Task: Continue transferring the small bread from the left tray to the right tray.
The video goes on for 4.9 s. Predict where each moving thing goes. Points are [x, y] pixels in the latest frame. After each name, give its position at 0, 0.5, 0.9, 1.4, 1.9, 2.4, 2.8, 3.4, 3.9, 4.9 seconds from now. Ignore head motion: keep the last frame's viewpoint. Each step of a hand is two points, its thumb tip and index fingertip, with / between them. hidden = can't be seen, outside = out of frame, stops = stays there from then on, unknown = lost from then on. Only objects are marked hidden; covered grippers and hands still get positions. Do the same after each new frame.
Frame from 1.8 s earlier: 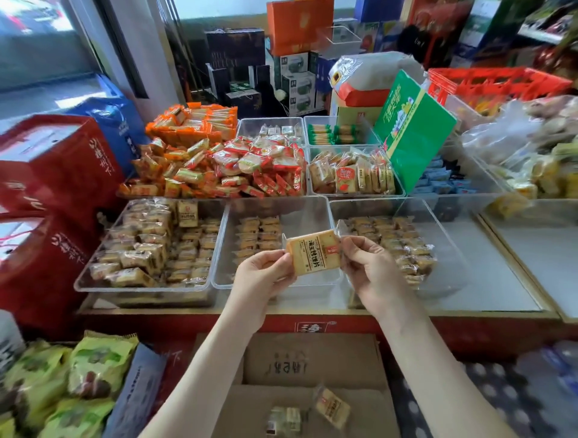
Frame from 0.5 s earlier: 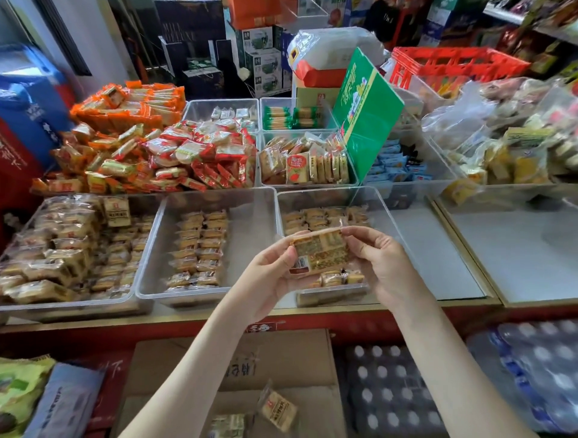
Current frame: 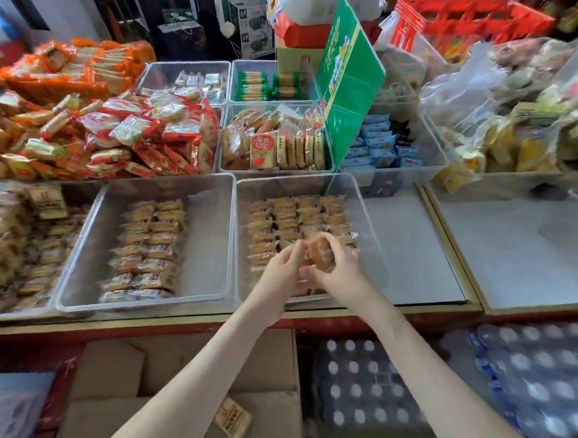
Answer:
small wrapped bread packet: [319, 252] [346, 253] hidden hidden hidden hidden hidden hidden hidden hidden
small wrapped bread packet: hidden hidden hidden hidden hidden [178, 269] [137, 279] [183, 298] [189, 289] [201, 293]
left hand: [307, 241]/[320, 244] [334, 278]/[327, 232] [330, 271]/[322, 233] [117, 294]/[107, 283] [113, 316]/[101, 277] [110, 316]/[110, 287] [108, 278]/[125, 263] [131, 288]/[125, 298] [144, 282]/[152, 274] [165, 298]/[183, 279]
right hand: [297, 267]/[312, 234] [360, 260]/[347, 251] [346, 263]/[330, 224] [205, 261]/[178, 232] [185, 291]/[151, 283] [196, 264]/[178, 259] [141, 272]/[141, 244] [229, 269]/[214, 273] [227, 262]/[225, 272] [244, 277]/[233, 272]

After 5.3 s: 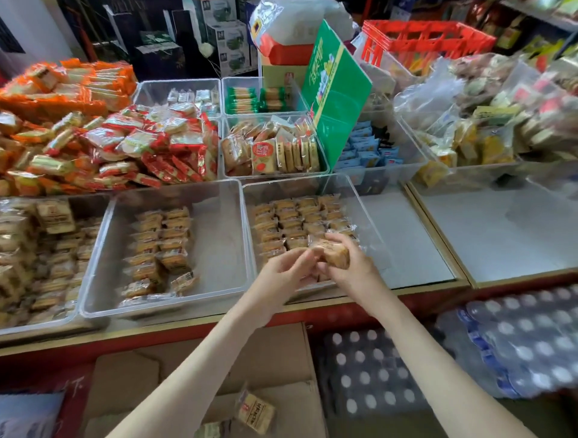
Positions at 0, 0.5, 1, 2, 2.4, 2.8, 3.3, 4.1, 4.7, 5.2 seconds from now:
small wrapped bread packet: [331, 254] [350, 264] [333, 271] hidden hidden hidden hidden hidden hidden hidden
small wrapped bread packet: hidden hidden hidden [173, 291] [155, 271] [167, 260] [204, 311] [198, 306] [185, 262] [205, 292]
small wrapped bread packet: hidden hidden hidden hidden hidden [144, 268] [169, 290] [162, 298] [151, 274] [166, 288]
left hand: [316, 253]/[326, 250] [336, 268]/[325, 231] [299, 242]/[289, 227] [129, 305]/[123, 291] [134, 298]/[119, 270] [160, 281]/[148, 270] [175, 283]/[188, 282] [189, 309]/[192, 289] [178, 266]/[184, 263] [211, 295]/[172, 281]
right hand: [313, 264]/[319, 234] [358, 258]/[339, 240] [337, 267]/[326, 228] [176, 291]/[163, 272] [173, 275]/[154, 253] [174, 279]/[182, 224] [196, 291]/[201, 254] [211, 250]/[210, 252] [216, 284]/[230, 271] [198, 300]/[216, 271]

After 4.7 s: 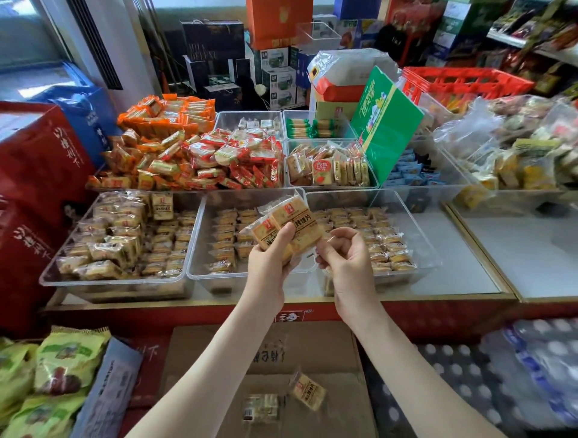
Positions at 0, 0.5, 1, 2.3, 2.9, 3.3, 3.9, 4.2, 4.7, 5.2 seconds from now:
small wrapped bread packet: [297, 223] [317, 239] [351, 244] [318, 199] stops
small wrapped bread packet: [269, 232] [284, 240] [290, 246] [293, 240] [274, 212] [238, 224] [232, 224] [260, 230] [324, 227] [333, 212]
left hand: [291, 226]/[289, 229] [315, 246]/[287, 236] [294, 251]/[301, 247] [299, 243]/[290, 235] [251, 216]/[252, 207] [197, 216]/[203, 231] [226, 226]/[224, 210] [246, 232]/[249, 220] [309, 228]/[313, 221] [309, 225]/[306, 221]
right hand: [318, 240]/[328, 232] [315, 243]/[321, 229] [362, 232]/[339, 227] [315, 200]/[326, 186] [296, 204]/[293, 204] [264, 223]/[269, 224] [248, 220]/[251, 224] [284, 220]/[280, 206] [343, 217]/[341, 209] [332, 220]/[330, 209]

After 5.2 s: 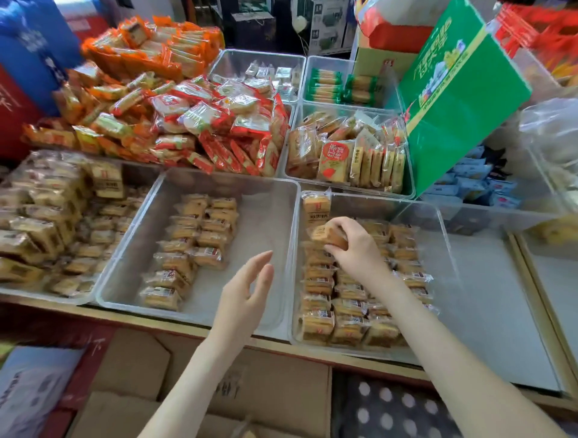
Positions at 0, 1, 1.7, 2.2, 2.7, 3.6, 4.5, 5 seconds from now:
small wrapped bread packet: [329, 236] [314, 219] stops
small wrapped bread packet: hidden [209, 257] [74, 305] [181, 314] [130, 382] [244, 389] [179, 341] [179, 329]
small wrapped bread packet: hidden hidden [50, 274] [40, 296] [58, 313] [119, 316] [134, 335] [131, 318]
left hand: [274, 268]/[278, 251] [150, 285]/[140, 252] [42, 343]/[107, 285] [4, 336]/[105, 294] [87, 380]/[112, 310] [136, 342]/[117, 282] [163, 330]/[184, 306] [152, 316]/[169, 285]
right hand: [325, 247]/[326, 228] [218, 260]/[214, 236] [13, 296]/[103, 240] [174, 308]/[207, 275] [122, 382]/[165, 344] [288, 331]/[265, 345] [210, 380]/[241, 337] [219, 369]/[224, 345]

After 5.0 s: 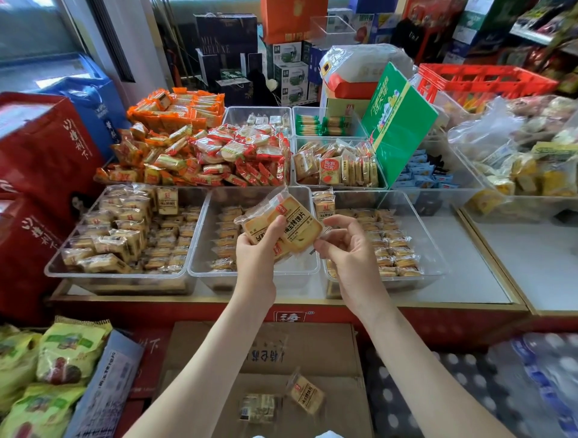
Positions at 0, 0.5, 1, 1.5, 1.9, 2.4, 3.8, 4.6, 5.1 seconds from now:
small wrapped bread packet: [294, 224] [337, 227] [337, 216] stops
small wrapped bread packet: [263, 230] [301, 233] [273, 254] [291, 260] [285, 219] [268, 230] [339, 232] [337, 226] [330, 223]
left hand: [285, 214]/[272, 220] [302, 221]/[302, 224] [274, 238]/[275, 235] [298, 259]/[295, 244] [266, 226]/[265, 215] [228, 232]/[232, 236] [340, 226]/[343, 224] [334, 246]/[318, 220] [305, 236]/[294, 219]
right hand: [316, 240]/[319, 223] [331, 234]/[325, 223] [325, 221]/[344, 211] [298, 230]/[291, 224] [312, 205]/[301, 208] [303, 224]/[289, 225] [351, 226]/[347, 209] [335, 228]/[347, 202] [324, 223]/[342, 195]

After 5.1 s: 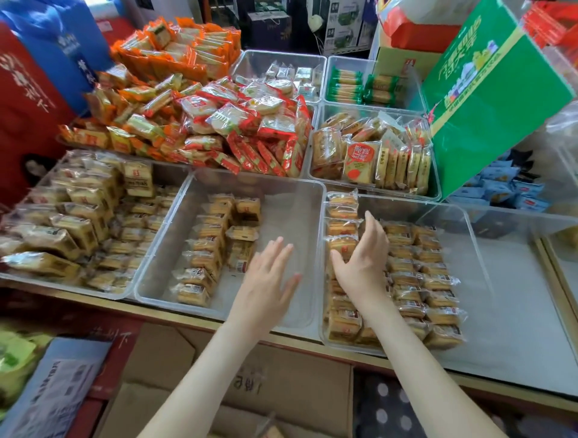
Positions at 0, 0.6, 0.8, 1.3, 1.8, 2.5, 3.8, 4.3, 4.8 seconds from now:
bunch of wrapped bread packets: [241, 246] [241, 246] [240, 247] [242, 234] [210, 326] [240, 358] [186, 336] [217, 327] [267, 353]
left hand: [299, 271]/[288, 239] [176, 260]/[177, 227] [182, 259]/[177, 231] [180, 263]/[174, 234] [148, 385]/[221, 319] [231, 428]/[236, 347] [172, 350]/[190, 324] [206, 330]/[215, 314] [268, 382]/[256, 339]
right hand: [334, 248]/[368, 211] [232, 259]/[231, 216] [230, 256]/[235, 222] [256, 253]/[234, 220] [199, 367]/[182, 286] [242, 378]/[263, 339] [210, 410]/[229, 359] [254, 371]/[270, 374] [244, 392]/[274, 346]

